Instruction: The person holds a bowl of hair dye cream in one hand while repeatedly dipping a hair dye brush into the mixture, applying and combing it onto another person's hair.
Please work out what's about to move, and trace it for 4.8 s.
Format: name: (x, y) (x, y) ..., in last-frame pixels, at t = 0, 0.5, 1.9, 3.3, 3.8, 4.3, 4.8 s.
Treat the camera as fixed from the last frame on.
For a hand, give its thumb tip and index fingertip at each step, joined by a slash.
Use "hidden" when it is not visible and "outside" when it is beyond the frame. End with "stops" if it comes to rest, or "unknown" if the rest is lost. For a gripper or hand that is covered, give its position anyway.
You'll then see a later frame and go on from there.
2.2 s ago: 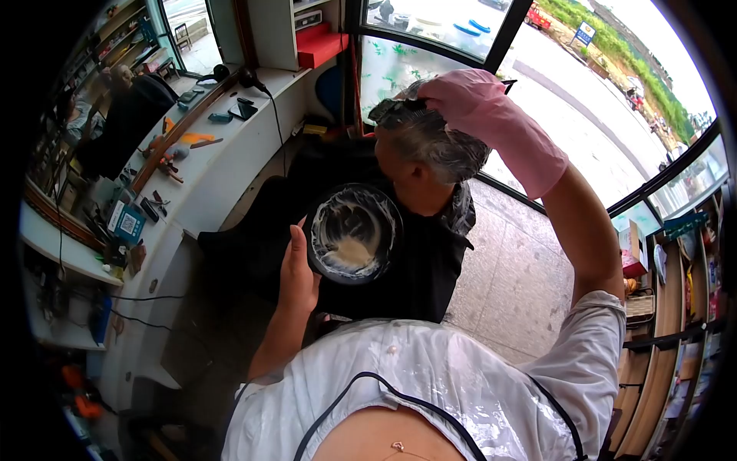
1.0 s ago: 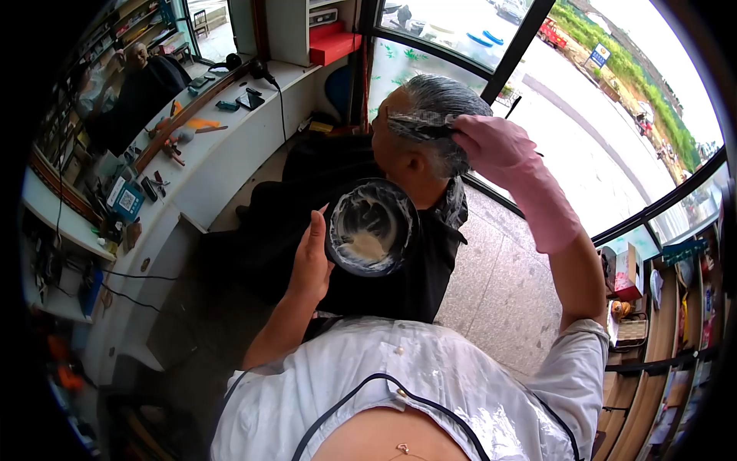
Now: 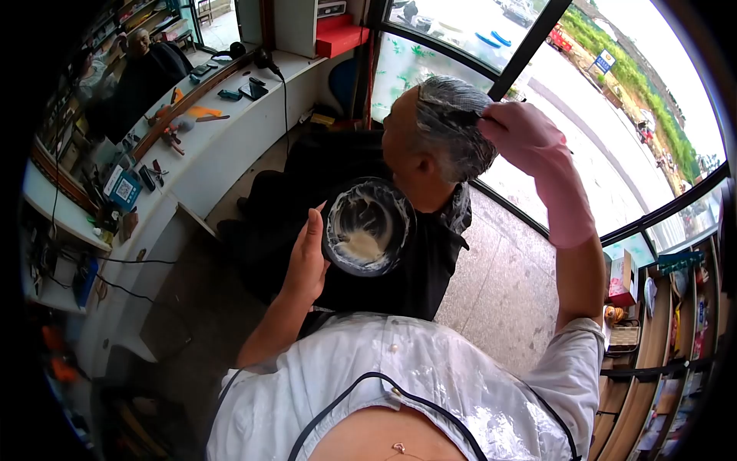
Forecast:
black bowl of dye cream: (368, 226) (367, 226) (366, 227) (391, 215) (383, 217) (377, 222) (370, 226)
black hair dye brush with comb: (466, 116) (453, 119) (439, 142) (447, 187) (483, 149) (453, 145) (435, 146)
left hand: (312, 212)/(330, 204) (308, 210)/(332, 201) (307, 212)/(329, 205) (346, 202)/(362, 193) (330, 203)/(353, 197) (326, 210)/(343, 201) (319, 215)/(338, 204)
right hand: (484, 121)/(490, 129) (464, 121)/(474, 126) (459, 142)/(469, 146) (476, 193)/(475, 185) (495, 156)/(495, 159) (466, 154)/(474, 160) (448, 148)/(457, 148)

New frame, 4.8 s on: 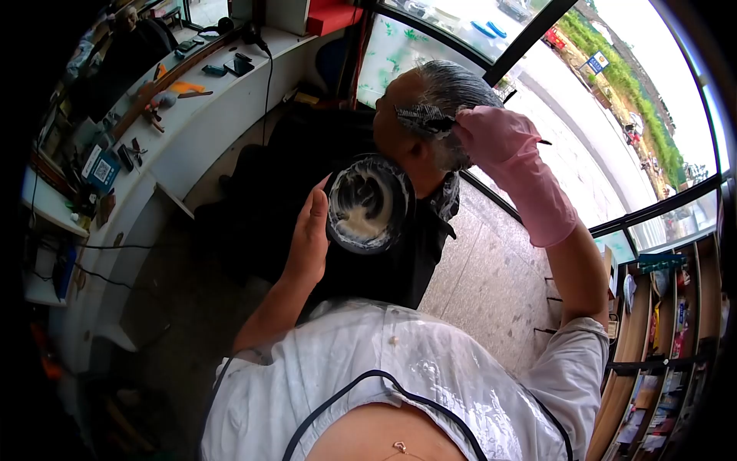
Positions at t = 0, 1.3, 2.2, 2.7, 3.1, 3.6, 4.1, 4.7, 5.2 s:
black hair dye brush with comb: (443, 123) (456, 101) (435, 111) (450, 109) (455, 107) (484, 102) (469, 103) (491, 101) (448, 109)
right hand: (457, 126)/(466, 127) (473, 100)/(481, 107) (450, 110)/(464, 121) (465, 108)/(479, 118) (470, 106)/(483, 117) (498, 107)/(505, 118) (482, 108)/(492, 119) (501, 108)/(507, 125) (462, 114)/(474, 124)

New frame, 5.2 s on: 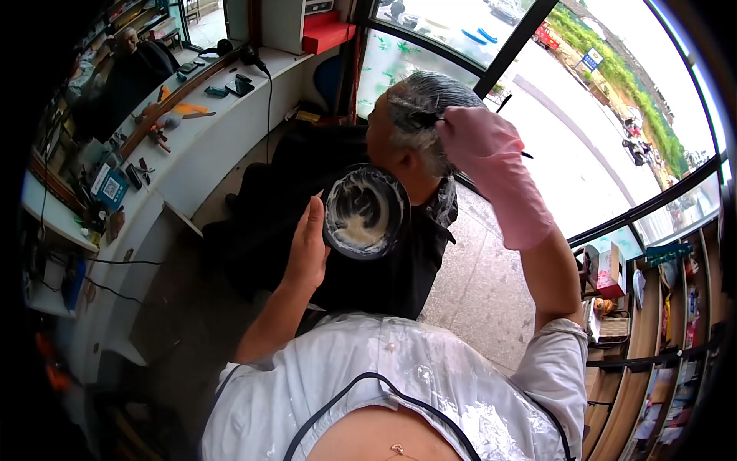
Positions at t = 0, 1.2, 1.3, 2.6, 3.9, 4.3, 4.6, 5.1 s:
black hair dye brush with comb: (430, 119) (446, 139) (458, 141) (452, 153) (473, 143) (502, 141) (483, 144) (522, 140)
left hand: (311, 198)/(332, 196) (321, 193)/(343, 194) (321, 193)/(344, 195) (326, 189)/(347, 192) (323, 199)/(342, 206) (312, 195)/(334, 201) (309, 189)/(335, 197) (311, 186)/(336, 197)
right hand: (443, 122)/(456, 130) (456, 143)/(465, 152) (472, 140)/(478, 151) (459, 160)/(466, 162) (477, 149)/(479, 149) (501, 152)/(505, 148) (493, 155)/(494, 153) (528, 161)/(525, 160)

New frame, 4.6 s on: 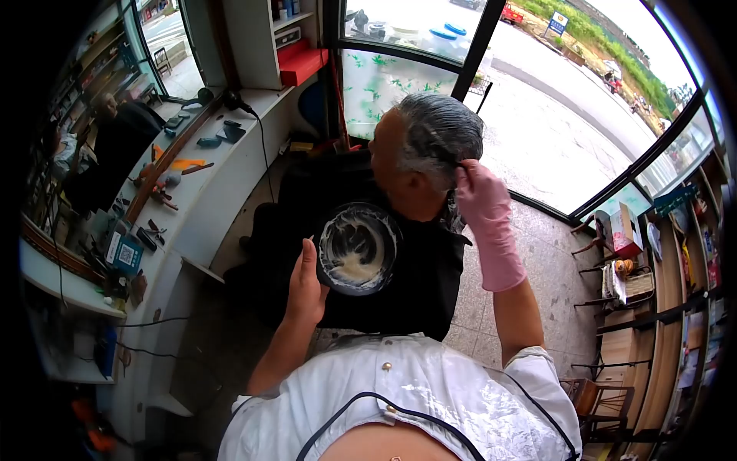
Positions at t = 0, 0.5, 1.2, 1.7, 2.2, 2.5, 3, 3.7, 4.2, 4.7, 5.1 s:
black hair dye brush with comb: (450, 159) (488, 145) (499, 172) (476, 178) (433, 172) (454, 178) (453, 181) (399, 154) (404, 150) (409, 135) (395, 240)
left hand: (302, 241)/(327, 239) (303, 236)/(329, 237) (301, 238)/(326, 238) (299, 245)/(325, 245) (303, 251)/(327, 247) (305, 254)/(323, 247) (306, 250)/(329, 245) (305, 254)/(327, 251) (304, 257)/(326, 252) (302, 253)/(327, 249) (313, 254)/(324, 236)
right hand: (461, 167)/(463, 164) (496, 165)/(495, 163) (500, 190)/(498, 186) (497, 187)/(488, 176) (448, 179)/(446, 171) (472, 187)/(470, 179) (473, 193)/(472, 183) (414, 139)/(408, 135) (421, 132)/(420, 134) (431, 124)/(429, 119) (420, 249)/(416, 243)

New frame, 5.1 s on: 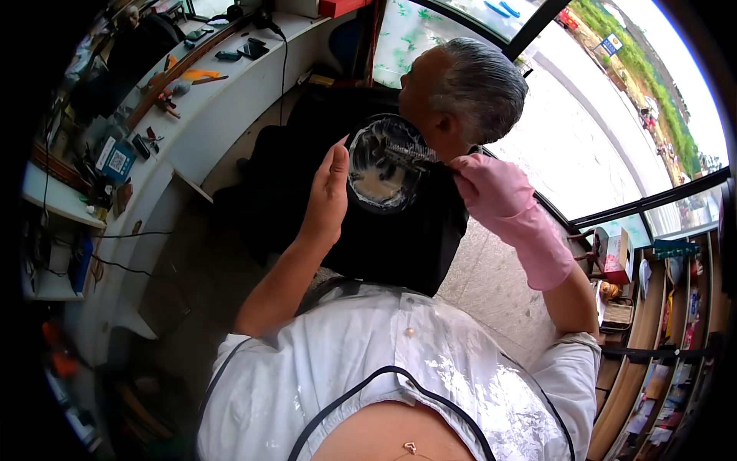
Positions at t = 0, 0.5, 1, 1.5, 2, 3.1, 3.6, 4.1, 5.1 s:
black bowl of dye cream: (387, 164) (407, 147) (399, 161) (392, 167) stops
black hair dye brush with comb: (433, 158) (440, 137) (469, 122) (478, 78) (495, 72) (505, 67) (489, 63) (474, 78) (459, 81)
left hand: (334, 147)/(347, 141) (363, 129)/(379, 116) (348, 137)/(362, 142) (338, 148)/(359, 158) (334, 149)/(356, 159) (333, 146)/(348, 153) (335, 145)/(348, 155) (336, 148)/(344, 151) (329, 154)/(350, 161)
right hand: (459, 174)/(455, 167) (468, 153)/(459, 130) (508, 140)/(498, 117) (492, 75)/(507, 78) (506, 68)/(519, 75) (515, 64)/(528, 77) (501, 63)/(514, 74) (487, 76)/(492, 75) (489, 72)/(492, 70)

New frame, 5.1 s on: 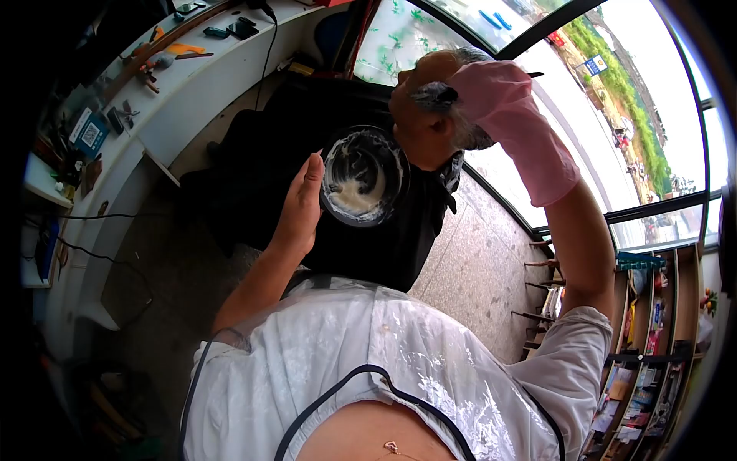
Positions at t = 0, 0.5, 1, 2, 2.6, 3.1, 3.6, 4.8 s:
black hair dye brush with comb: (446, 96) (466, 87) (455, 94) (496, 90) (469, 100) (510, 111) (507, 89) (523, 124)
right hand: (477, 91)/(479, 89) (480, 80)/(479, 78) (481, 85)/(482, 85) (509, 91)/(515, 94) (479, 104)/(486, 103) (526, 121)/(521, 111) (514, 92)/(509, 82) (534, 125)/(529, 119)

